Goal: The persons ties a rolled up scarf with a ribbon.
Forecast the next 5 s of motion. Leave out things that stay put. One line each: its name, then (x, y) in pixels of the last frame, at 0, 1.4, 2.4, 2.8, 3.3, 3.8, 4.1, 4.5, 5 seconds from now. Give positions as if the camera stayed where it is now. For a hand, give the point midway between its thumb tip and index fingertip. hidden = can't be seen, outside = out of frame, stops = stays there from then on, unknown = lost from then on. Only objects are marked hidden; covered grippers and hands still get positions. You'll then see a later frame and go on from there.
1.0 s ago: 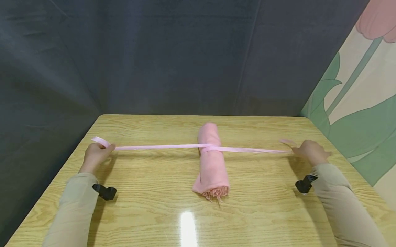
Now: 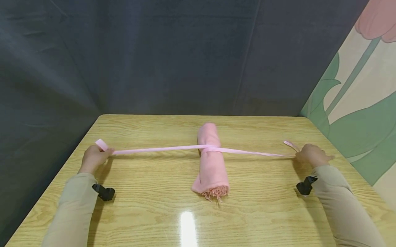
left hand: (114, 153) (108, 150) (131, 155) (128, 160) (125, 163) (124, 158) (127, 153) (132, 145) (136, 140)
right hand: (306, 156) (302, 153) (288, 156) (290, 161) (293, 161) (290, 153) (287, 149) (283, 143) (278, 139)

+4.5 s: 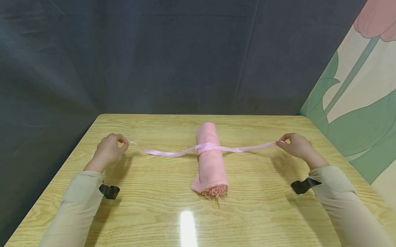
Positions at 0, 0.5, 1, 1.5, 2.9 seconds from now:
left hand: (132, 145) (135, 139) (141, 133) (147, 129) unknown
right hand: (283, 143) (277, 138) (271, 134) (265, 130) unknown

